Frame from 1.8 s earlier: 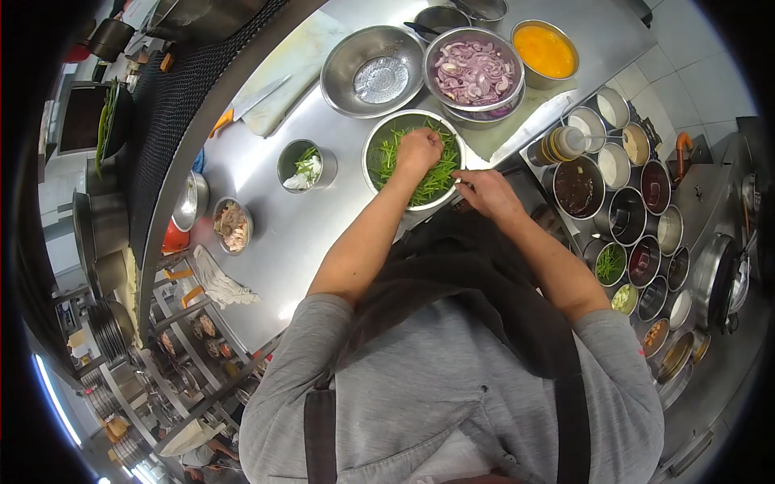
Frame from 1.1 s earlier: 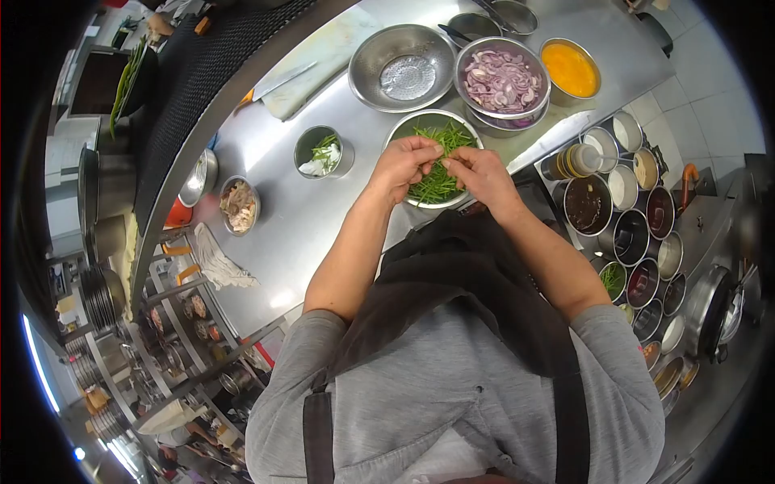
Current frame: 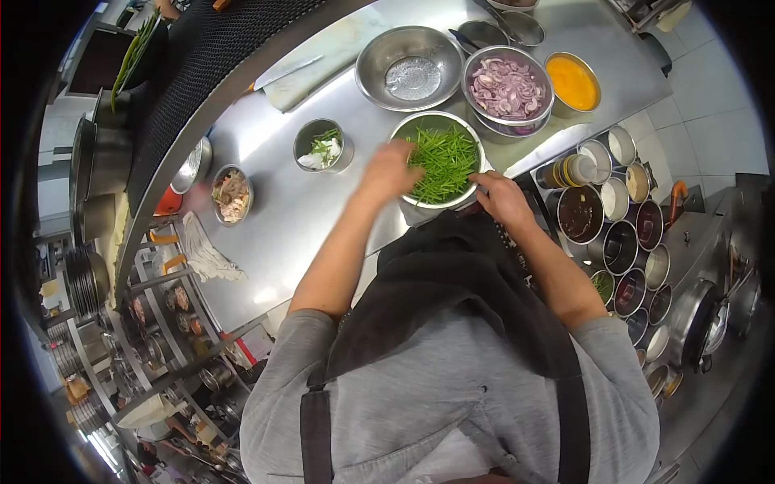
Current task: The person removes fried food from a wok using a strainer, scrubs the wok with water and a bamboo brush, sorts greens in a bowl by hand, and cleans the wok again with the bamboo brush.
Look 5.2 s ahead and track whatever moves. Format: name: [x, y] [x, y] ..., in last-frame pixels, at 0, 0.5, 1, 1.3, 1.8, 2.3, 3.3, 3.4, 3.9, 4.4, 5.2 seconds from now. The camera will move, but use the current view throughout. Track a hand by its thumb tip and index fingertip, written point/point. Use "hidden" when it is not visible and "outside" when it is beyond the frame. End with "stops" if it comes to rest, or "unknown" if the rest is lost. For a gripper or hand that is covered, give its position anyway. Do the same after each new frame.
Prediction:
left hand: [418, 168]/[412, 147] [418, 151]/[418, 133] [432, 179]/[428, 137] [432, 167]/[436, 140] [424, 147]/[433, 128] [440, 190]/[435, 169] [401, 134]/[403, 117] [407, 145]/[411, 129] [384, 162]/[388, 151] [389, 219]/[392, 203] [404, 249]/[396, 220]

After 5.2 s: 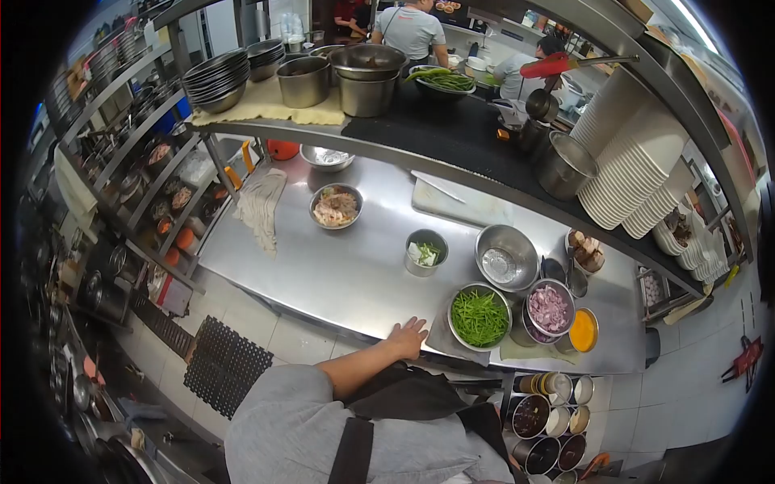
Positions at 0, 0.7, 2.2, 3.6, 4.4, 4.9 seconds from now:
left hand: [415, 353]/[425, 333] [407, 364]/[423, 335] [389, 350]/[411, 338] [424, 432]/[429, 427] [452, 425]/[455, 420] [421, 470]/[426, 467]
right hand: [476, 411]/[479, 412] outside [432, 420]/[427, 423] outside outside/[301, 480] [309, 483]/[305, 479]

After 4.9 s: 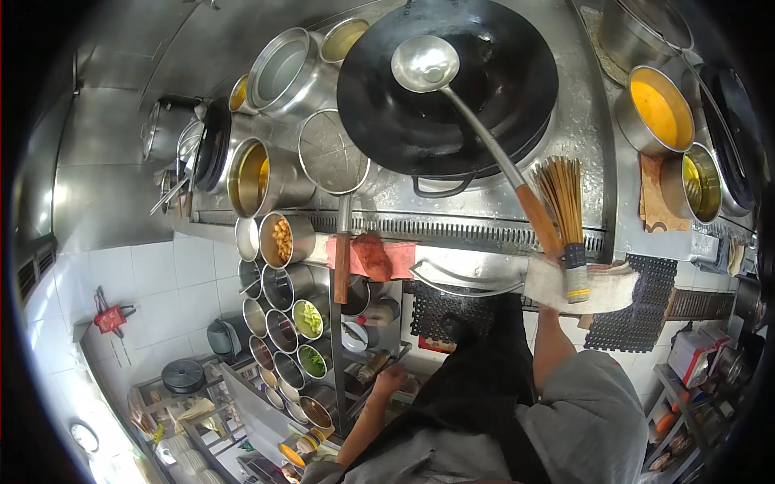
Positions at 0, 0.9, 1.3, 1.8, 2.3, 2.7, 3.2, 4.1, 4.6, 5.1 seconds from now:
black wok: [448, 90] [448, 90] [448, 90] [448, 90] [448, 90] [447, 85] [449, 78] [453, 75] [457, 78] [447, 74]
long metal ladle with wooden handle: [480, 129] [480, 129] [476, 128] [534, 74] [607, 210] [601, 215] [601, 221] stops
bamboo wok brush: [567, 226] [567, 226] [567, 226] [567, 226] [567, 226] [567, 226] [571, 230] [436, 33] [482, 32] [424, 136]
folded red cloth: [372, 257] [372, 257] [372, 257] [372, 251] [376, 219] [428, 199] [427, 189] [398, 172] [400, 174] [386, 171]
left hand: [406, 374]/[402, 367] [407, 358]/[404, 351] [368, 286]/[354, 271] [381, 257]/[359, 243] [372, 206]/[383, 202] [419, 172]/[427, 170] [429, 167]/[428, 164] [399, 171]/[397, 159] [400, 173]/[397, 158] [390, 171]/[393, 158]
right hand: [536, 282]/[542, 280] [534, 313]/[539, 312] [571, 208]/[550, 204] [581, 221]/[589, 177] [596, 320]/[613, 290] [596, 300]/[607, 282] [575, 284]/[594, 255] [448, 56]/[450, 36] [504, 66]/[506, 38] [467, 152]/[465, 117]

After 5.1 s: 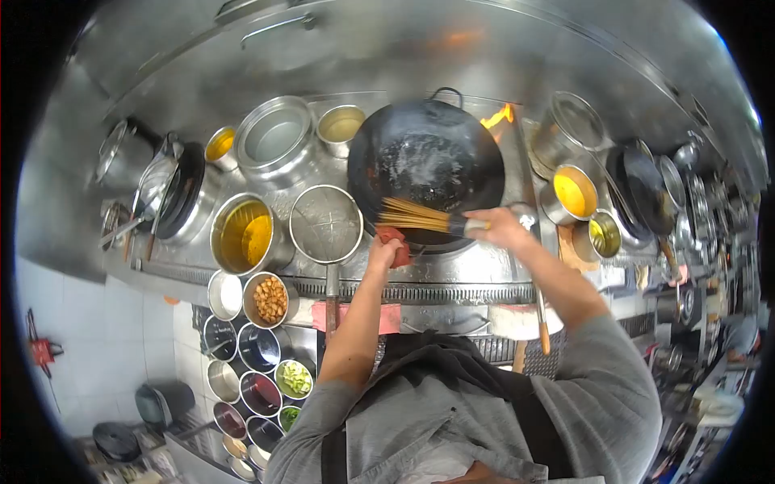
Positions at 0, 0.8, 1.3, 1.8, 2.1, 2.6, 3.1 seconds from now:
black wok: [425, 172] [406, 191] [419, 181] [425, 182] [435, 183] [417, 196] [428, 177]
bamboo wok brush: [434, 220] [502, 269] [474, 270] [476, 265] [479, 264] [565, 207] [520, 101]
folded red cloth: [394, 244] [381, 279] [388, 282] [400, 288] [410, 292] [386, 276] [414, 251]
left hand: [399, 244]/[399, 235] [384, 276]/[385, 267] [395, 293]/[379, 273] [404, 297]/[388, 271] [414, 299]/[399, 273] [389, 274]/[386, 264] [418, 249]/[412, 242]
right hand: [472, 232]/[468, 210] [530, 303]/[528, 283] [509, 301]/[501, 278] [505, 299]/[501, 274] [507, 302]/[502, 274] [577, 243]/[577, 226] [514, 140]/[529, 130]

